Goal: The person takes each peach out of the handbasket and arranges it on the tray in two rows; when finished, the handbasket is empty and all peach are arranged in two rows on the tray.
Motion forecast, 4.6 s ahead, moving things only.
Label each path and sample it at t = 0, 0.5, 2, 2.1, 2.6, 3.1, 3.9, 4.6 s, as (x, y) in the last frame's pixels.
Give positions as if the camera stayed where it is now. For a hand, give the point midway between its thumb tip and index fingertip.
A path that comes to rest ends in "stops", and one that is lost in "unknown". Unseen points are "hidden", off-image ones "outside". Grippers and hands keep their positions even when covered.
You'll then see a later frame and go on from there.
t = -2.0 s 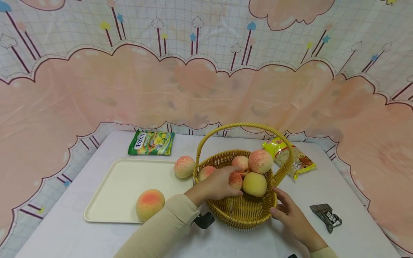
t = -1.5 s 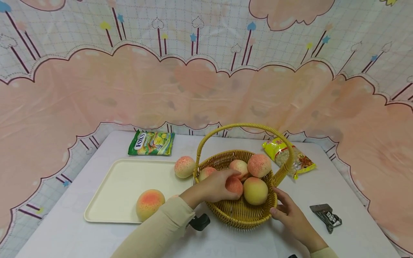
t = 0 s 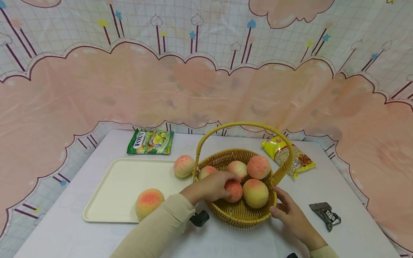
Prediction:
pink speckled peach: (232, 191) (233, 192) (234, 197) (234, 197) (230, 194) (216, 192) (208, 192) (169, 171)
left hand: (231, 188) (233, 192) (232, 195) (233, 194) (231, 190) (218, 188) (210, 189) (169, 169)

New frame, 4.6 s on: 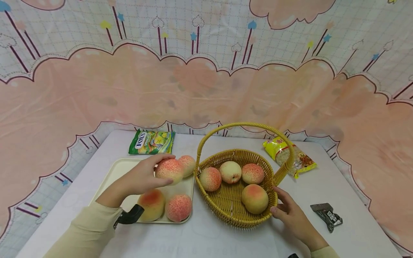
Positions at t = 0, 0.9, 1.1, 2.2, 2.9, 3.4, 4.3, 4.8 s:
pink speckled peach: (170, 171) (161, 159) (162, 159) (164, 163) stops
left hand: (170, 169) (161, 157) (161, 156) (164, 160) (163, 157) (166, 163) (209, 184) (219, 176)

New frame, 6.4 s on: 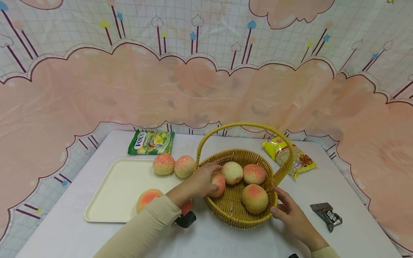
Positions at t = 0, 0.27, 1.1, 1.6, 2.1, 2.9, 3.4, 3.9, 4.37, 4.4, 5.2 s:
pink and cream peach: (216, 184) (216, 184) (217, 186) (218, 187) (219, 189) (210, 185) (208, 186) (191, 179) (155, 165) (152, 164) (138, 157)
left hand: (216, 177) (216, 178) (217, 182) (219, 182) (220, 184) (211, 182) (207, 184) (190, 178) (154, 161) (152, 159) (138, 152)

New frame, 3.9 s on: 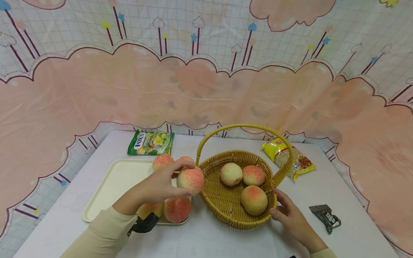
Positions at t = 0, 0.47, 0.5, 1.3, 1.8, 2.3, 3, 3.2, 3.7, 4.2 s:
pink and cream peach: (190, 180) (155, 165) (152, 164) (137, 158) (138, 158) (140, 163) stops
left hand: (190, 179) (154, 161) (152, 160) (138, 153) (138, 155) (140, 158) stops

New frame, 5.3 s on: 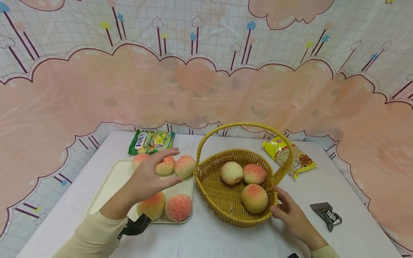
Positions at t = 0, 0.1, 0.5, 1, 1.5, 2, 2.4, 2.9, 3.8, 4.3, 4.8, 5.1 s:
large yellow-orange peach: (255, 199) (255, 199) (255, 199) (255, 199) (255, 199) (255, 198) (253, 202) (253, 202) (243, 188) (229, 185) (206, 182) (188, 177)
left hand: (177, 166) (187, 170) (220, 180) (242, 185) (248, 190) (251, 193) (249, 196) (248, 199) (240, 183) (226, 180) (202, 178) (185, 173)

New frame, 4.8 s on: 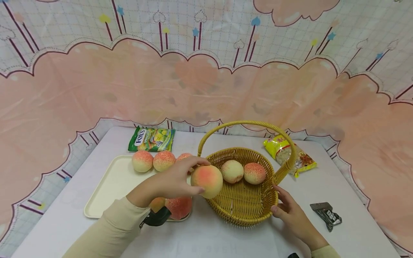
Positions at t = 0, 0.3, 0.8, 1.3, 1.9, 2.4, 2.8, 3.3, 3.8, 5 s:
large yellow-orange peach: (206, 181) (189, 175) (159, 170) (136, 173) (120, 187) (121, 194) (122, 200) (123, 202) stops
left hand: (203, 177) (185, 172) (154, 166) (130, 169) (114, 183) (114, 191) (117, 196) (119, 198) (120, 198) (185, 187)

